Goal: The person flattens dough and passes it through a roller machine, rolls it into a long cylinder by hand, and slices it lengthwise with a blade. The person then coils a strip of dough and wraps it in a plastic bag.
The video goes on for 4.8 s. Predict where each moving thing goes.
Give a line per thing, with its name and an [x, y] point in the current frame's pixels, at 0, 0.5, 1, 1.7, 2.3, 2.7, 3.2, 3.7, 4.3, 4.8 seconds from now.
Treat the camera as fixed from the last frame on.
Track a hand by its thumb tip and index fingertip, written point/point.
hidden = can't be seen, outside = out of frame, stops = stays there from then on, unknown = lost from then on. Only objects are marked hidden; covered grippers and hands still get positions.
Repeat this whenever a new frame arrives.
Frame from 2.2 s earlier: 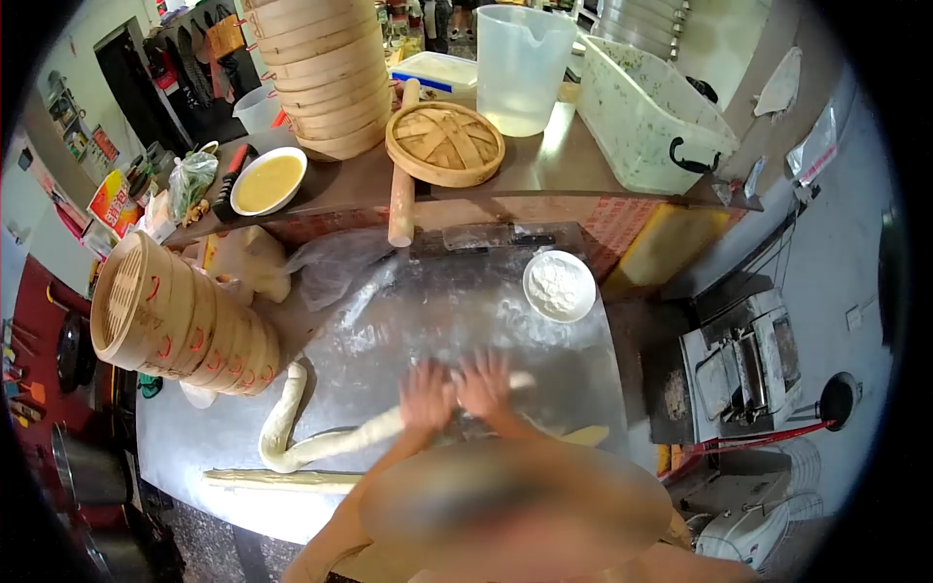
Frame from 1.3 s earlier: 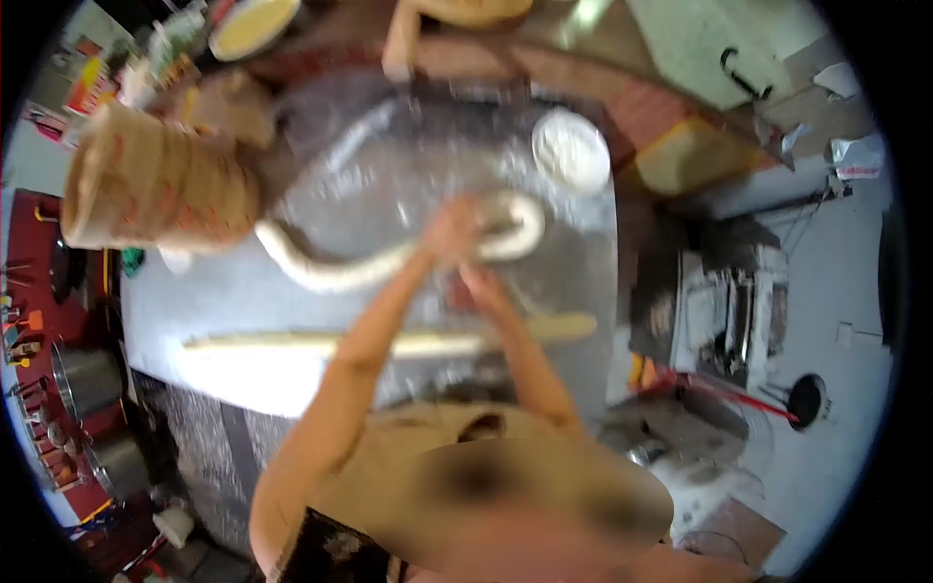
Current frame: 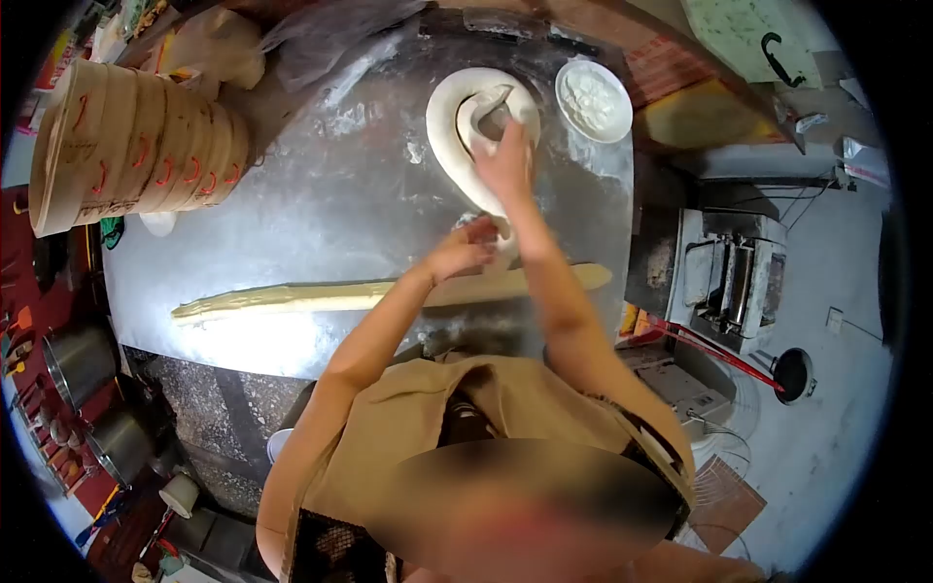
thick white dough rope: [475, 138] [485, 137] [493, 135] [436, 197] [419, 183] [414, 181] [420, 187] stops
clear plastic bag: [335, 41] [335, 41] [335, 41] [335, 41] [335, 41] [335, 41] [345, 21] [427, 105] [378, 219] [325, 279]
left hand: [485, 238]/[485, 228] [516, 140]/[507, 111] [488, 132]/[505, 119] [421, 192]/[431, 180] [484, 210]/[460, 153] [463, 191]/[442, 142] [302, 34]/[304, 26] [367, 126]/[298, 102] [269, 272]/[266, 274] [243, 325]/[240, 326]
right hand: [475, 143]/[507, 119] [525, 251]/[517, 227] [558, 173]/[591, 163] [495, 200]/[508, 177] [485, 141]/[478, 154] [474, 148]/[474, 146] [367, 87]/[386, 41] [465, 96]/[456, 92] [469, 208]/[461, 207] [275, 391]/[261, 389]

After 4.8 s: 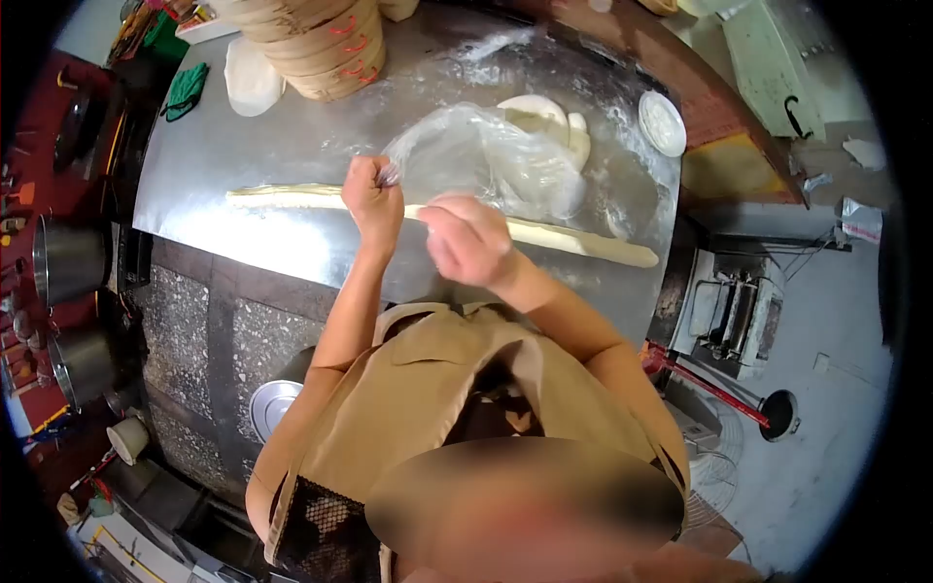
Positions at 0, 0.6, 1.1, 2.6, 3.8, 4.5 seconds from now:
thick white dough rope: [542, 143] [542, 143] [542, 143] [540, 142] [528, 141] [522, 132]
clear plastic bag: [481, 160] [421, 154] [430, 142] [433, 116] stops
left hand: [383, 172]/[386, 169] [404, 168]/[408, 158] [396, 132]/[377, 130] [517, 132]/[516, 103] [540, 119]/[535, 95] [542, 108]/[531, 95]
right hand: [437, 219]/[433, 205] [442, 195]/[433, 164] [421, 132]/[410, 123] [578, 151]/[594, 160] [571, 128]/[550, 120] [526, 109]/[535, 106]

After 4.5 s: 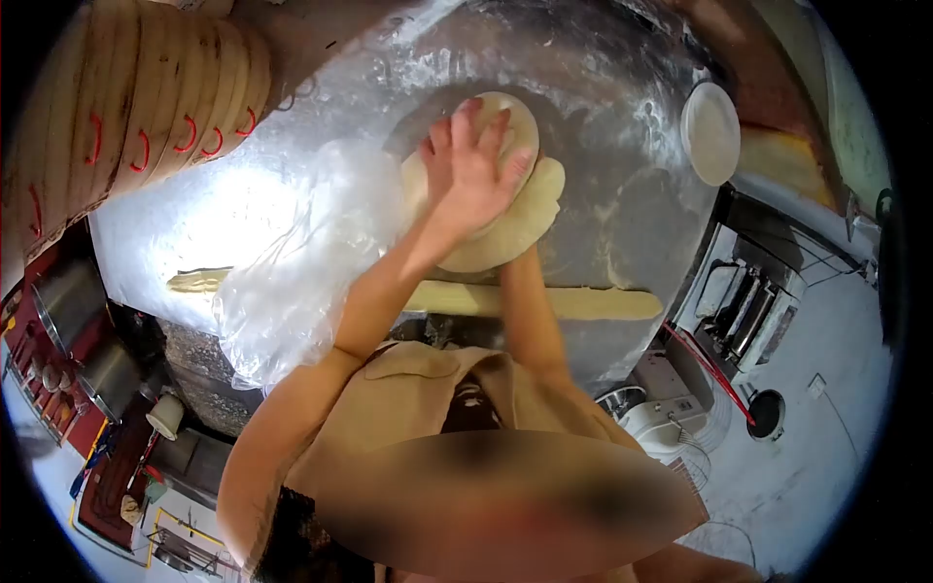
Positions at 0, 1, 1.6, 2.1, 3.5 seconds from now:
thick white dough rope: [484, 187] [566, 272] [445, 194] [457, 139] [493, 252]
clear plastic bag: [313, 259] [416, 190] [426, 187] [425, 197] [520, 320]
left hand: [517, 154]/[500, 119] [477, 173]/[443, 124] [350, 163]/[375, 155] [410, 271]/[416, 255] [415, 222]/[419, 230]
right hand: [490, 150]/[509, 129] [652, 289]/[676, 210] [517, 155]/[479, 131] [522, 122]/[507, 110] [625, 197]/[618, 193]

